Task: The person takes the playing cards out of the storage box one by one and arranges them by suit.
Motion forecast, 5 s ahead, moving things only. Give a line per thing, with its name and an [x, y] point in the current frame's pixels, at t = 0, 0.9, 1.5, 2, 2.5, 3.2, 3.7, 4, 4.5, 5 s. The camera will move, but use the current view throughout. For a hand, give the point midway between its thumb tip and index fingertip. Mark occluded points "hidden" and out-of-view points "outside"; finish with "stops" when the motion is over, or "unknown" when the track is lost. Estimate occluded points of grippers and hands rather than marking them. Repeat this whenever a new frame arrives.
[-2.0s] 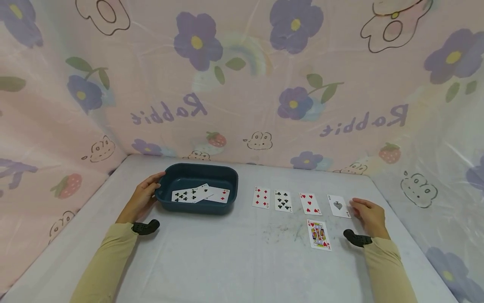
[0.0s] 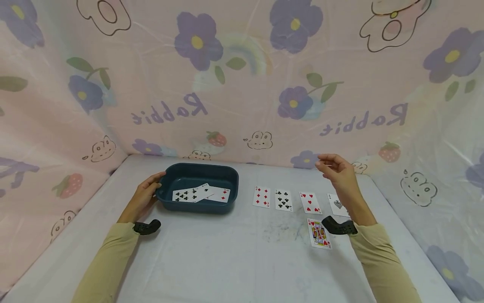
right hand: [321, 161] [271, 162] [243, 168] [226, 177] [210, 182] [198, 187] [194, 192] stops

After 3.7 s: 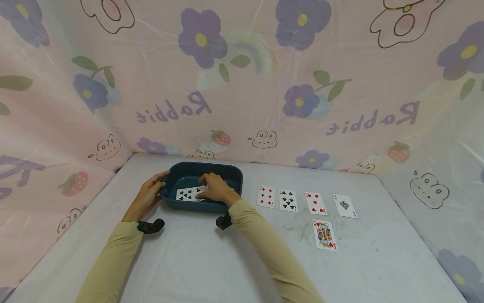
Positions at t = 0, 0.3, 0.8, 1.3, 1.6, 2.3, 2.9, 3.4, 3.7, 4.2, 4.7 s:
eight of clubs card: [190, 194] [190, 194] [190, 194] [190, 196] [190, 195] [191, 195] [191, 194] [193, 189] [194, 183] [198, 176] [205, 170]
right hand: [198, 191] [196, 193] [196, 194] [197, 195] [197, 194] [197, 196] [201, 190] [202, 186] [202, 183] [205, 179] [212, 174]

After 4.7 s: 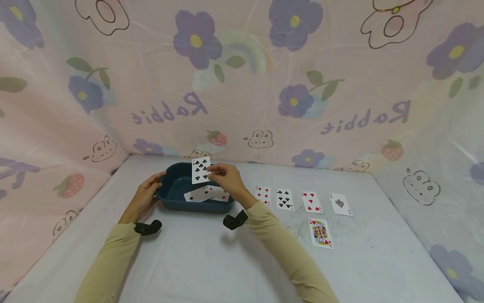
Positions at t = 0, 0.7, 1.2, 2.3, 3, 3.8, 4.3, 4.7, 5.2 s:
eight of clubs card: [201, 170] [220, 163] [244, 165] [291, 192] [293, 212] [288, 225] stops
right hand: [208, 174] [231, 167] [256, 171] [303, 200] [305, 220] [300, 231] [301, 232] [304, 229] [303, 216]

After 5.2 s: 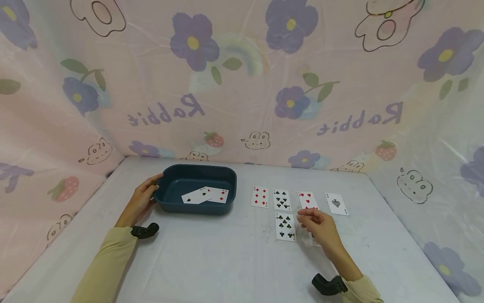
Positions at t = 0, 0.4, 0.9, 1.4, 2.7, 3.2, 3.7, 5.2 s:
right hand: [301, 216] [291, 208] [276, 198] [257, 190] [218, 179] [211, 181] [204, 186] [198, 197]

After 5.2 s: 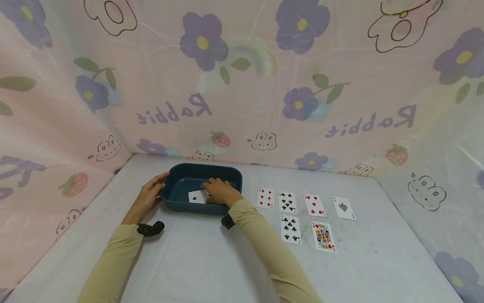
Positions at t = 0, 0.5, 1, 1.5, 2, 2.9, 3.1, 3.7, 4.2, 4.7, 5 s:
two of spades card: [201, 196] [204, 195] [206, 193] [206, 188] [210, 181] [223, 174] [230, 173] [257, 173] [290, 176] [323, 188] [342, 196]
right hand: [204, 197] [206, 194] [207, 187] [209, 183] [216, 178] [234, 173] [240, 173] [268, 174] [302, 178] [336, 190] [355, 199]

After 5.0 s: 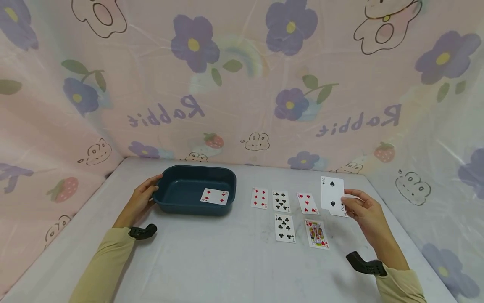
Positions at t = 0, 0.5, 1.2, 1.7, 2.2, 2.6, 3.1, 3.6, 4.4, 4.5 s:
two of spades card: [333, 194] [344, 209] [346, 226] [347, 230] stops
right hand: [345, 195] [358, 212] [361, 227] [362, 232] [363, 233] [364, 229] [359, 217] [349, 203] [306, 191] [300, 189]

